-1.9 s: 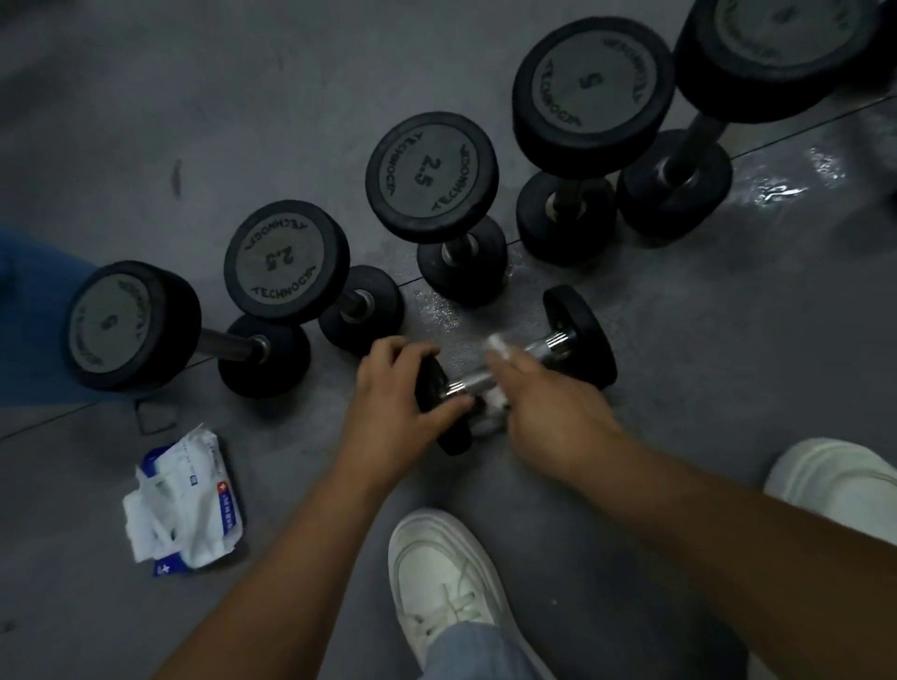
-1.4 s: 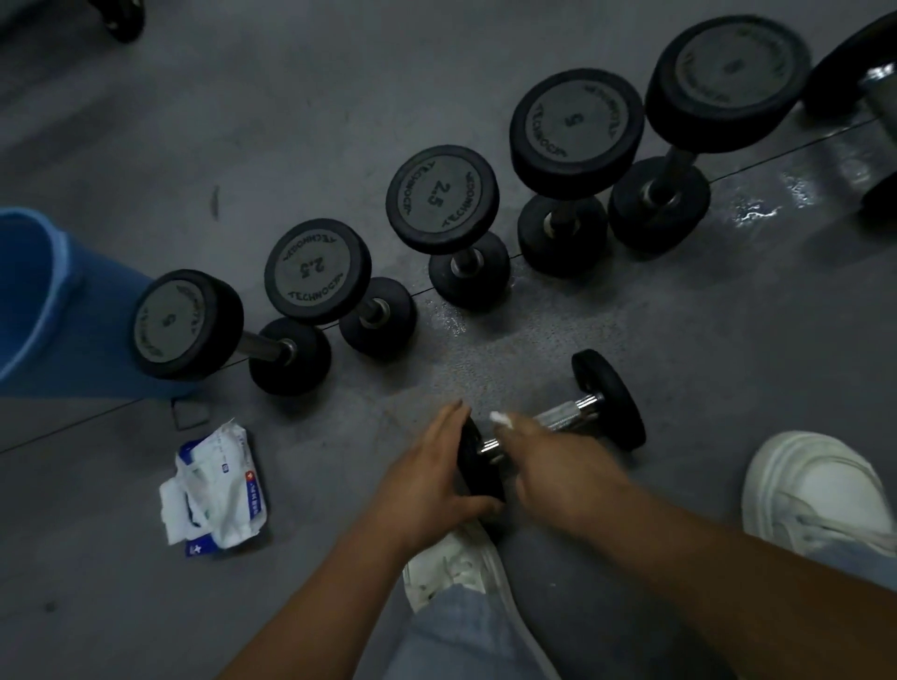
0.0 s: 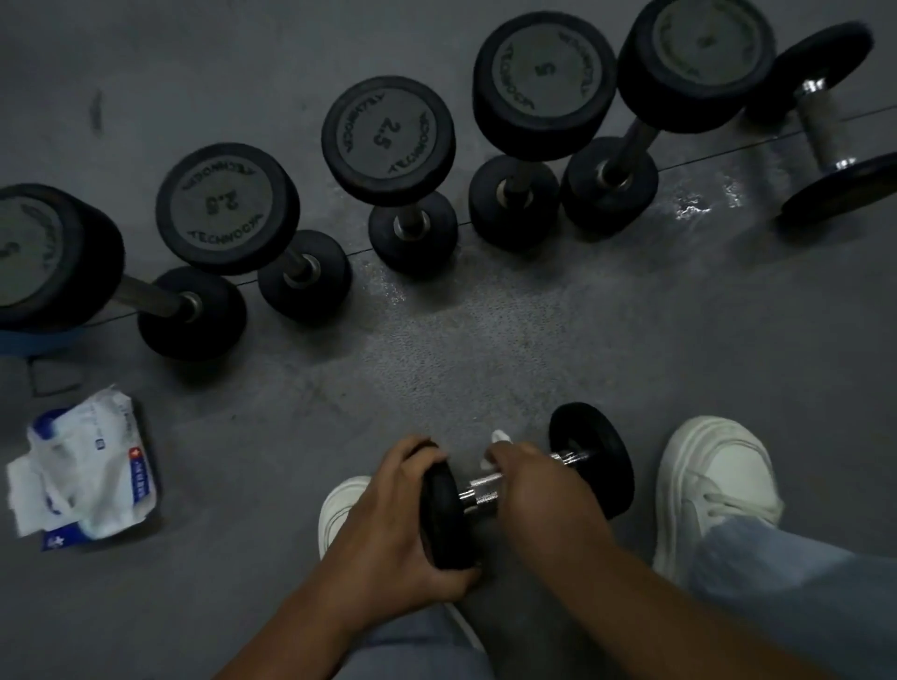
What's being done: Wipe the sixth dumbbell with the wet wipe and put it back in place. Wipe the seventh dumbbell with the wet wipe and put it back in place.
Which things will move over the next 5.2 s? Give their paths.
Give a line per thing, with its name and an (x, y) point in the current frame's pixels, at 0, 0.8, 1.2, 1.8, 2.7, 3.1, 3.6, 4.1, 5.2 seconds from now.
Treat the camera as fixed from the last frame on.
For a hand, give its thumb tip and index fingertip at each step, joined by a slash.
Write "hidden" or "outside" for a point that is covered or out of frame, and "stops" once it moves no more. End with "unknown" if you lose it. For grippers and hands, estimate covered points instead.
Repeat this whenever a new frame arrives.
small black 2.5 dumbbell: (521, 485) (475, 370) (742, 219) (781, 102) (722, 148) stops
small black 2.5 dumbbell: (827, 126) (827, 126) (827, 126) (827, 126) (818, 166) (723, 267) (460, 409) (460, 404) (458, 382)
crumpled white wet wipe: (499, 440) (577, 270) outside outside hidden hidden (451, 400) (439, 427) (400, 395)
left hand: (475, 583)/(447, 450) (505, 444)/(510, 267) (844, 279)/(883, 72) (876, 128)/outside (810, 224)/(817, 198) (716, 368)/(656, 264) (425, 496)/(365, 383) (425, 478)/(365, 388) (401, 471)/(366, 348)
right hand: (501, 466)/(480, 450) (617, 364)/(570, 264) (865, 190)/outside outside (787, 146)/(795, 158) (700, 250)/(713, 245) (444, 393)/(440, 392) (457, 433)/(438, 422) (423, 433)/(398, 400)

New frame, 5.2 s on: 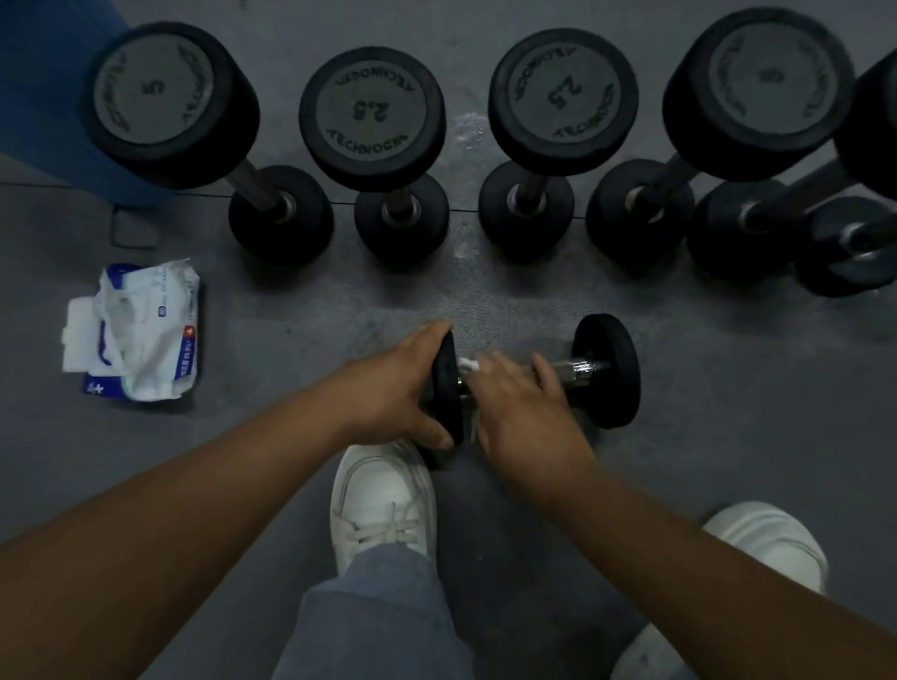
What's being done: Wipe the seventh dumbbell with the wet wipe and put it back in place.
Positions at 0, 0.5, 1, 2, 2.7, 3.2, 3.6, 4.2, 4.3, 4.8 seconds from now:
small black 2.5 dumbbell: (533, 377) (534, 373) (537, 359) (535, 346) (538, 346) (531, 347) stops
crumpled white wet wipe: (469, 369) (465, 392) hidden hidden hidden (515, 368) (467, 363) (467, 381) (467, 384) (473, 334)
left hand: (449, 445)/(451, 310) (448, 438)/(454, 310) (452, 430)/(449, 301) (457, 405)/(452, 294) (453, 400)/(450, 300) (451, 404)/(447, 299) stops
right hand: (482, 415)/(463, 373) (471, 390)/(468, 328) (463, 381)/(465, 318) (459, 365)/(456, 331) (473, 372)/(468, 328) (513, 363)/(493, 365) (463, 351)/(457, 361) (459, 322)/(458, 347) (458, 348)/(452, 376) (479, 376)/(453, 344)

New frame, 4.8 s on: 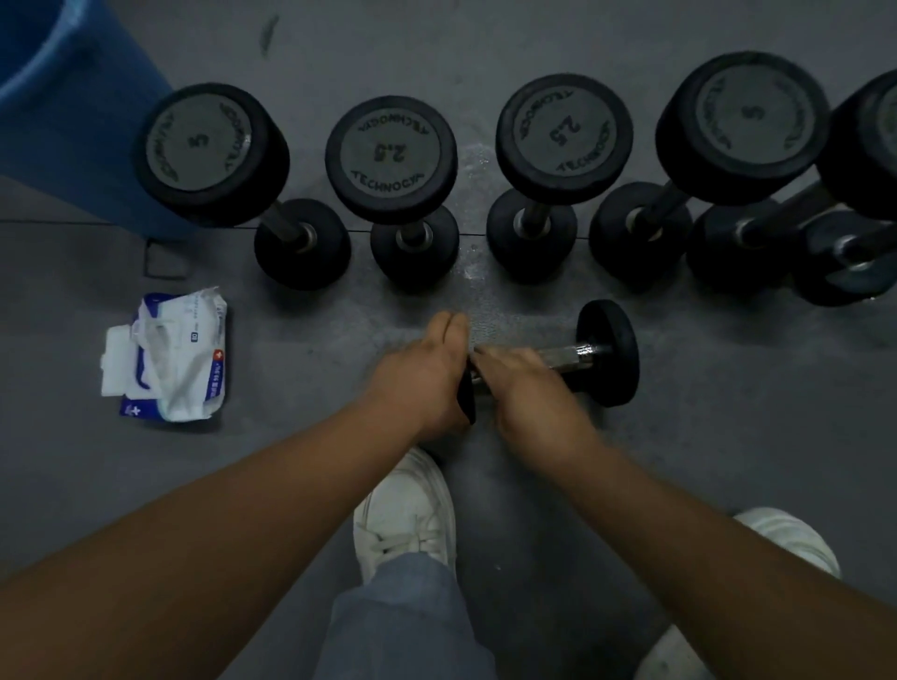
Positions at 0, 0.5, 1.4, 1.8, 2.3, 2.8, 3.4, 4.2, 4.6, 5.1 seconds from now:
crumpled white wet wipe: (486, 351) (492, 301) (510, 340) (483, 364) (476, 370) (476, 334) (478, 339) (481, 347) (492, 358) (508, 372)
left hand: (465, 412)/(460, 313) (462, 417)/(460, 307) (460, 421)/(459, 305) (463, 411)/(460, 309) (464, 416)/(461, 310) (461, 417)/(458, 309) (461, 418)/(460, 306) (461, 418)/(460, 312) (461, 414)/(462, 307) (472, 390)/(462, 322)
right hand: (493, 391)/(468, 361) (482, 301)/(489, 300) (494, 339)/(509, 346) (491, 390)/(475, 384) (481, 382)/(474, 354) (480, 382)/(471, 317) (484, 353)/(482, 346) (486, 374)/(474, 335) (477, 369)/(471, 318) (491, 408)/(485, 346)

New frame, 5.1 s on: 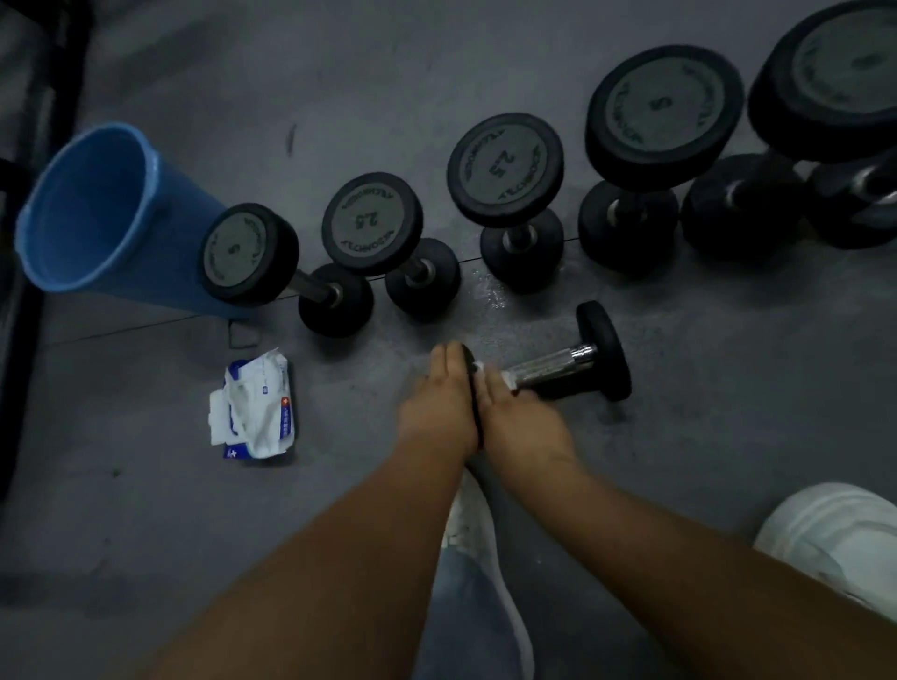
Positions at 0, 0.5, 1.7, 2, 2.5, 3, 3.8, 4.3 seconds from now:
crumpled white wet wipe: (502, 379) (506, 364) (497, 393) (491, 393) (501, 366) (508, 379) (520, 404) (580, 366)
left hand: (475, 399)/(456, 342) (475, 415)/(451, 340) (471, 400)/(452, 332) (473, 405)/(453, 335) (473, 421)/(454, 336) (471, 421)/(451, 334) (483, 423)/(457, 339) (481, 433)/(458, 343)
right hand: (491, 413)/(479, 359) (485, 383)/(480, 356) (487, 399)/(492, 390) (483, 393)/(478, 380) (483, 395)/(469, 352) (452, 396)/(444, 380) (517, 422)/(530, 410) (567, 350)/(561, 353)

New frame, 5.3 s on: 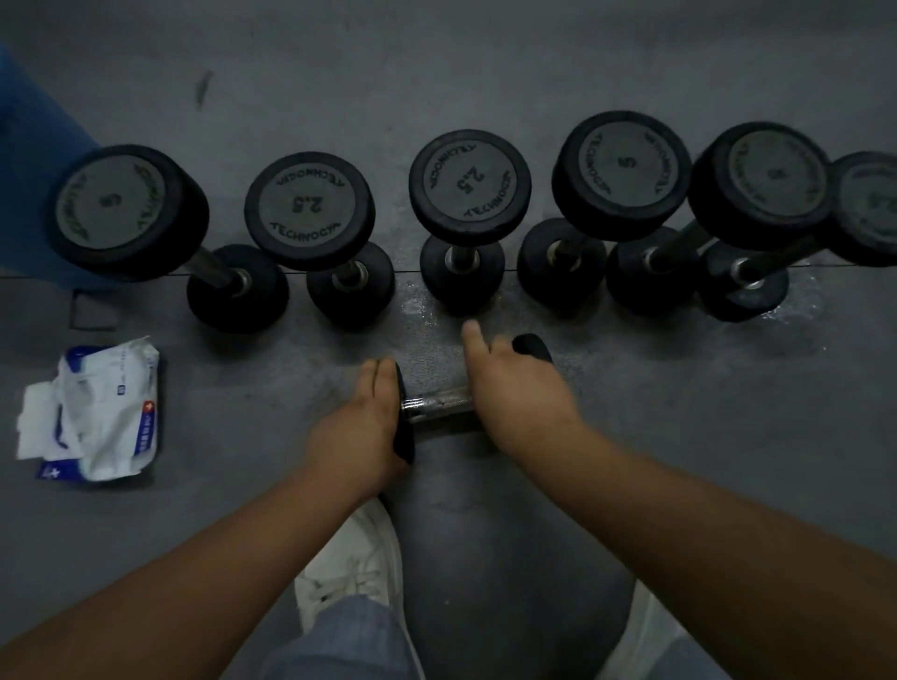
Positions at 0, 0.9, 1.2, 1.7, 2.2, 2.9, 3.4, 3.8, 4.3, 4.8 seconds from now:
crumpled white wet wipe: hidden (493, 405) (519, 394) (491, 414) (506, 386) (507, 388) (492, 374) (495, 369) (505, 377) (497, 363)
right hand: (493, 366)/(474, 321) (507, 411)/(486, 399) (525, 412)/(540, 402) (515, 396)/(503, 400) (505, 389)/(493, 395) (481, 387)/(494, 377) (507, 357)/(487, 363) (509, 364)/(487, 364) (507, 360)/(488, 368) (511, 360)/(487, 355)

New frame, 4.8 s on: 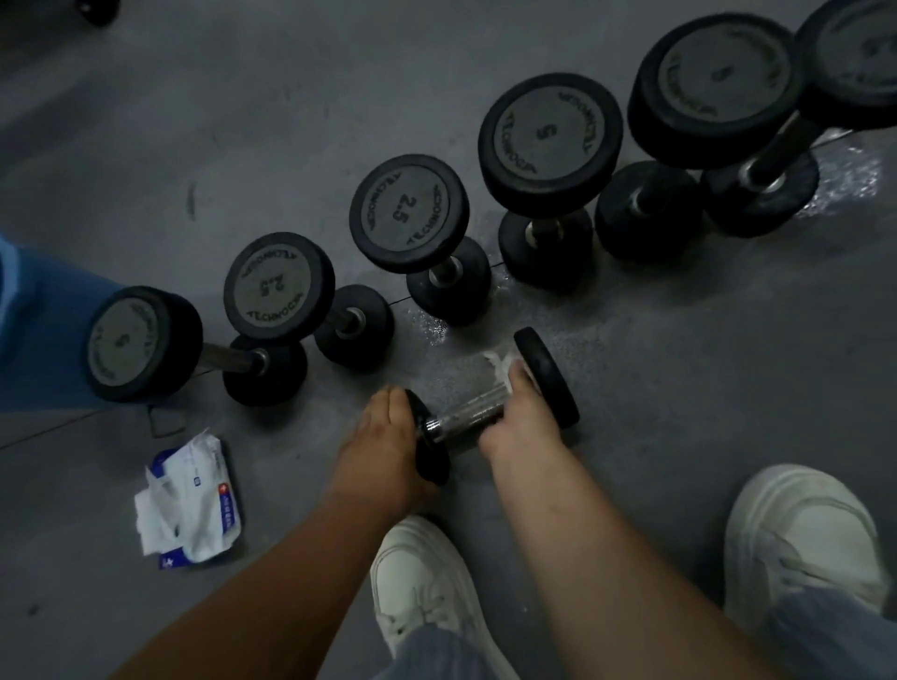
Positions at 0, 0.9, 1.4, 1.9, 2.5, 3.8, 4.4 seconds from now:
crumpled white wet wipe: (503, 365) (514, 373) (504, 368) (520, 390) (516, 379) (502, 374) (510, 453)
right hand: (514, 358)/(493, 359) (511, 360)/(495, 358) (508, 354)/(495, 364) (513, 375)/(508, 388) (509, 363)/(501, 373) (511, 436)/(496, 367) (522, 471)/(511, 445)

